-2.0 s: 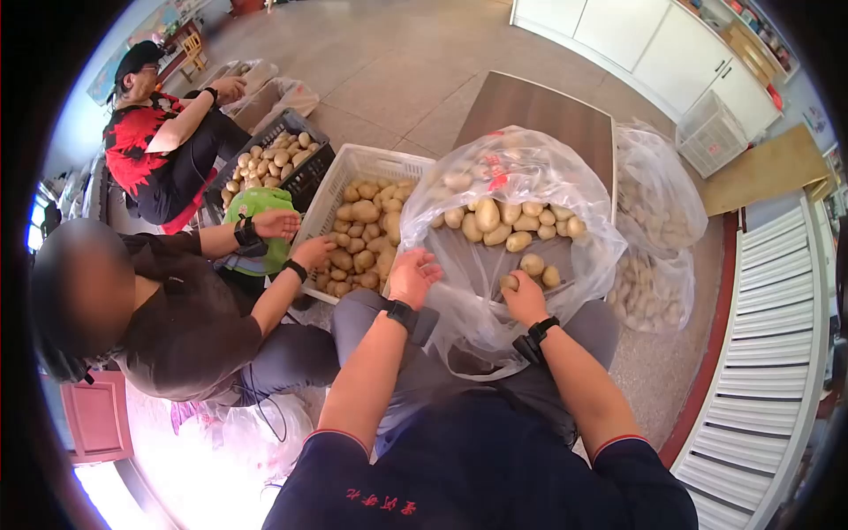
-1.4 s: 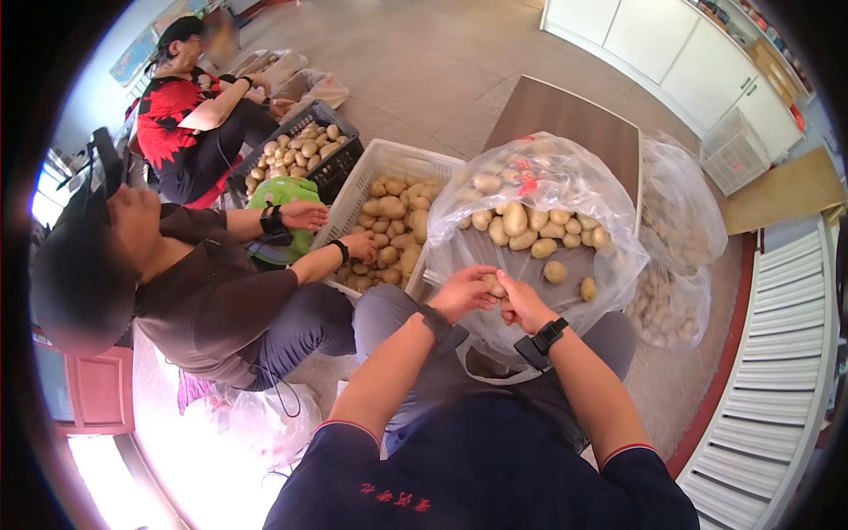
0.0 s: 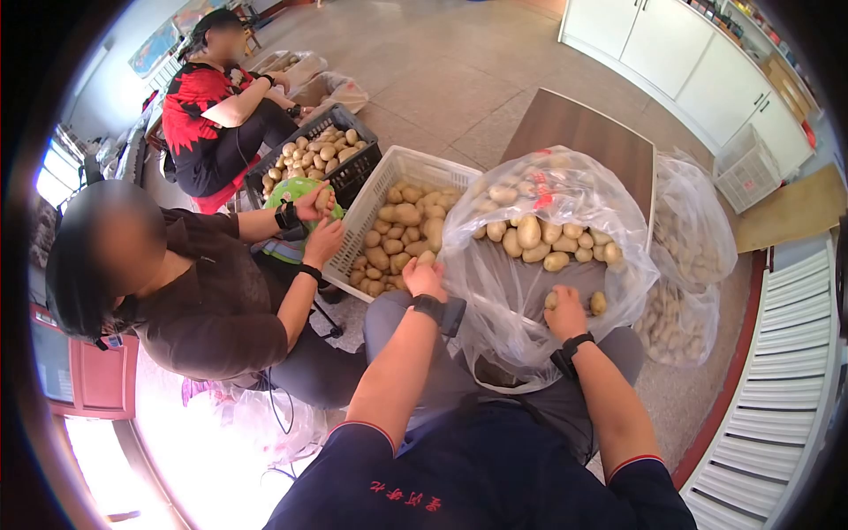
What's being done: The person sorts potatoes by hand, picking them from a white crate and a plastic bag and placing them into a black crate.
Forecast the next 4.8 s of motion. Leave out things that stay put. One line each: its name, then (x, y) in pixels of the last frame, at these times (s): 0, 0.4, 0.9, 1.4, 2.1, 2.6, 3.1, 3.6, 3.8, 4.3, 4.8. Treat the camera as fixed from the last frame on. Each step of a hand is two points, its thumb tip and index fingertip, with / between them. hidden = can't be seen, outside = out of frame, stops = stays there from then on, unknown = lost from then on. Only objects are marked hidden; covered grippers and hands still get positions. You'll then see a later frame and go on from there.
round yellow potato: (553, 301) (550, 300) (535, 298) (509, 301) (459, 265) (431, 262) hidden hidden hidden hidden hidden
small yellow potato: (598, 303) (598, 303) (598, 303) (598, 303) hidden hidden hidden hidden hidden (509, 297) (483, 294)
left hand: (426, 259)/(416, 255) (424, 264)/(413, 256) (476, 271)/(478, 266) (505, 288)/(514, 290) (450, 255)/(458, 254) (424, 252)/(427, 252) (420, 253)/(410, 255) (422, 254)/(414, 257) (430, 256)/(428, 257) (487, 277)/(495, 284) (485, 276)/(490, 280)
right hand: (550, 309)/(555, 289) (542, 305)/(552, 289) (545, 283)/(528, 300) (521, 279)/(514, 309) (580, 291)/(588, 282) (585, 300)/(598, 292) (569, 306)/(577, 292) (566, 295)/(567, 291) (565, 302)/(566, 293) (521, 283)/(514, 293) (610, 341)/(603, 361)

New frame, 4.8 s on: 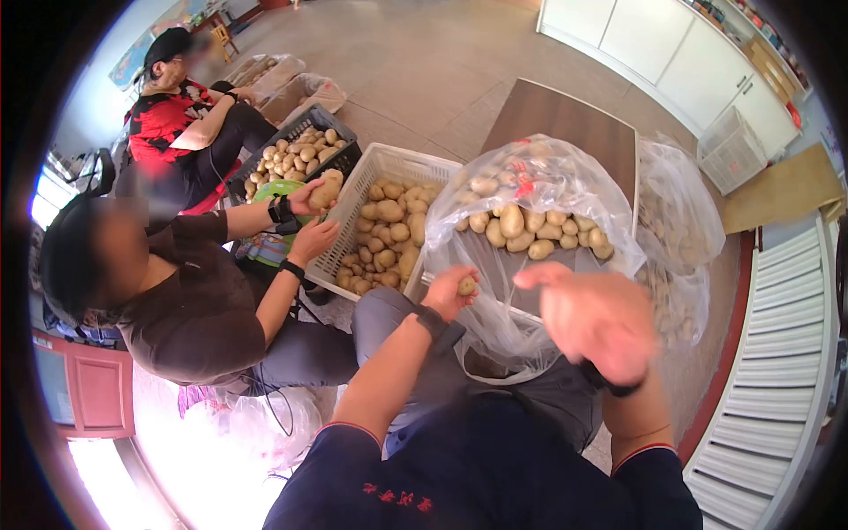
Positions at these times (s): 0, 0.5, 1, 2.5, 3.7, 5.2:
small yellow potato: (466, 286) (465, 285) (466, 285) (416, 256) hidden hidden
left hand: (469, 268)/(474, 272) (465, 266)/(470, 270) (467, 267)/(472, 270) (407, 248)/(414, 250) (435, 258)/(435, 258) (469, 251)/(469, 254)

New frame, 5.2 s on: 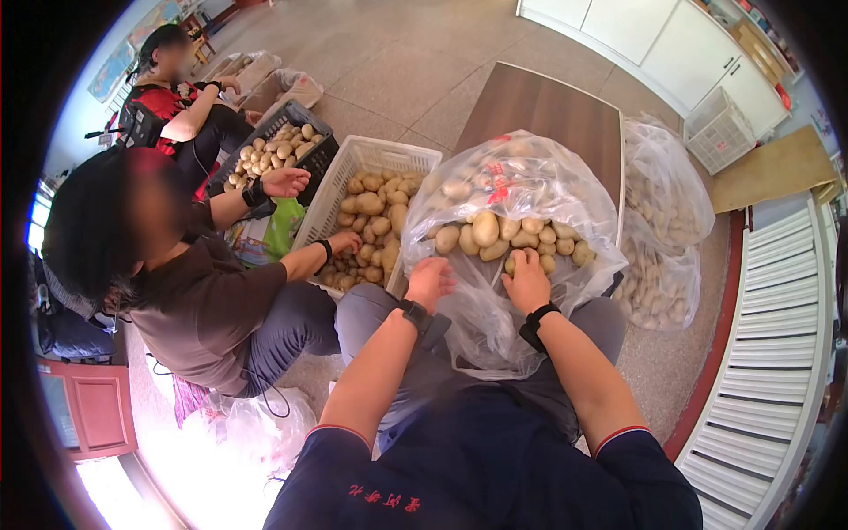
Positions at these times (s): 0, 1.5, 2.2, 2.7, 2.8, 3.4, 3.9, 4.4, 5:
oval yellow potato: (515, 262) (397, 234) hidden hidden hidden hidden hidden hidden hidden
small tan potato: hidden (544, 248) (529, 272) (492, 270) (480, 267) (439, 260) (390, 237) hidden hidden
large oblong potato: (485, 228) (485, 228) (485, 228) (485, 228) (485, 228) (485, 228) (484, 225) (488, 229) (480, 250)
left hand: (444, 259)/(445, 261) (389, 227)/(399, 227) (366, 234)/(369, 231) (431, 241)/(436, 244) (442, 246)/(445, 251) (440, 246)/(446, 248) (385, 235)/(383, 228) (386, 236)/(381, 232) (419, 237)/(422, 236)
right hand: (508, 276)/(516, 256) (529, 261)/(540, 249) (523, 278)/(533, 260) (492, 261)/(491, 273) (484, 252)/(484, 276) (466, 253)/(475, 254) (488, 247)/(481, 220) (483, 249)/(483, 226) (480, 264)/(483, 242)

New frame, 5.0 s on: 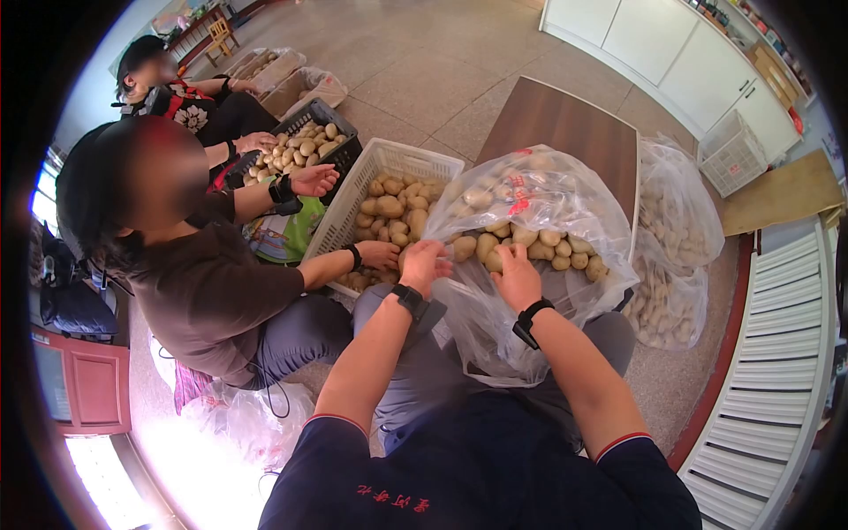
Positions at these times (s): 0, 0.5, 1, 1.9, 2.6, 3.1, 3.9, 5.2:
large oblong potato: (497, 261) (499, 280) (480, 270) (411, 235) hidden hidden hidden hidden
oval tan potato: (525, 235) (525, 235) (525, 235) (525, 238) (521, 246) (518, 260) (529, 281) (451, 257)
large oval potato: hidden (508, 257) (508, 257) (508, 257) (508, 257) (508, 257) (508, 257) (484, 282)
left hand: (438, 243)/(441, 243) (448, 245)/(449, 248) (476, 264)/(481, 254) (395, 227)/(406, 230) (401, 238)/(405, 239) (426, 242)/(430, 243) (436, 244)/(439, 246) (445, 242)/(453, 243)
right hand: (497, 274)/(501, 253) (500, 288)/(504, 265) (491, 252)/(479, 274) (522, 252)/(531, 229) (521, 264)/(517, 241) (522, 276)/(515, 257) (525, 293)/(532, 270) (486, 278)/(486, 265)

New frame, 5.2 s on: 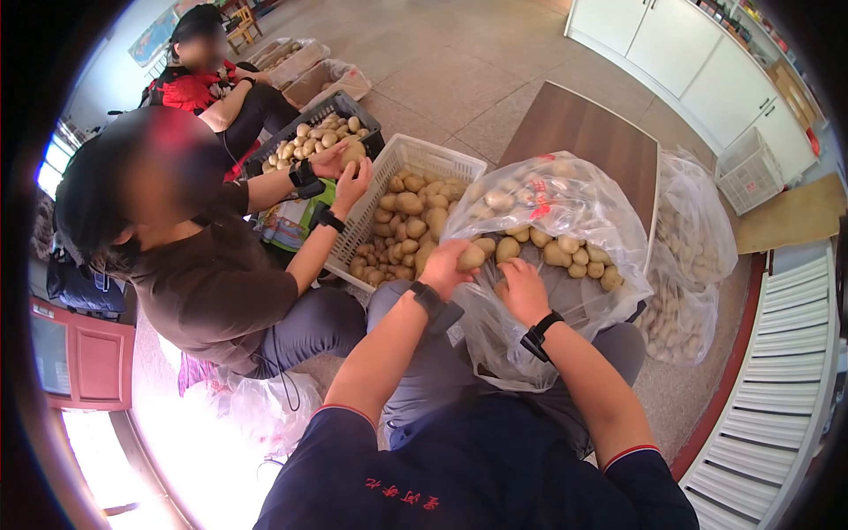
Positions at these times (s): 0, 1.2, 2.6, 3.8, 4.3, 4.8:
oval tan potato: (470, 257) (421, 240) hidden hidden hidden hidden
large oval potato: (504, 285) (541, 291) (485, 240) hidden hidden hidden
long narrow potato: hidden (569, 242) (569, 242) (564, 249) (563, 255) (518, 279)
left hand: (466, 242)/(473, 244) (424, 245)/(423, 239) (467, 235)/(472, 234) (442, 240)/(441, 239) (460, 244)/(462, 246) (480, 254)/(480, 253)
right hand: (503, 281)/(504, 268) (534, 294)/(543, 278) (523, 267)/(522, 278) (563, 263)/(568, 242) (561, 271)/(568, 255) (531, 276)/(522, 276)

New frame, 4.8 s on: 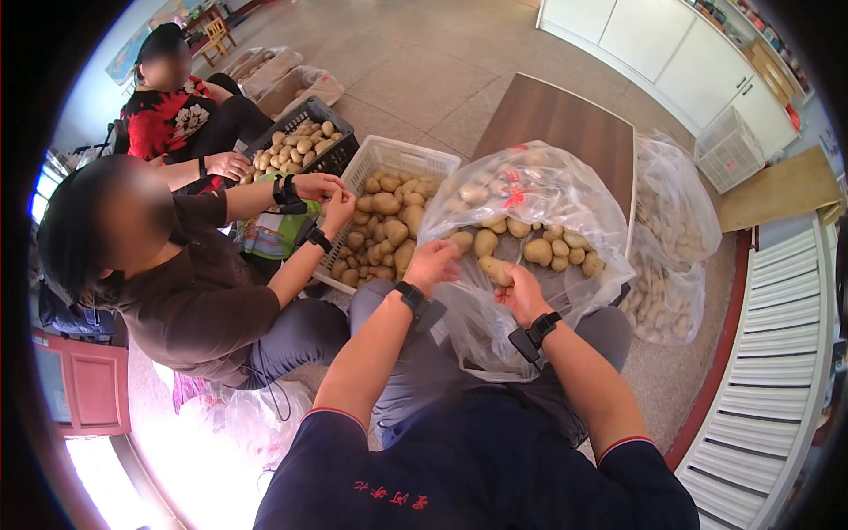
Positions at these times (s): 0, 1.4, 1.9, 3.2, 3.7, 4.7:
long narrow potato: (497, 270) (402, 236) (401, 243) hidden hidden hidden
large plump potato: (538, 250) (533, 272) (544, 278) (499, 275) (483, 269) (410, 228)
left hand: (456, 248)/(456, 247) (400, 235)/(402, 237) (399, 246)/(404, 247) (469, 256)/(469, 249) (480, 265)/(483, 258) (400, 220)/(413, 225)
right hand: (509, 267)/(500, 267) (523, 281)/(531, 262) (534, 290)/(543, 268) (509, 271)/(498, 264) (501, 255)/(482, 278) (551, 272)/(559, 254)

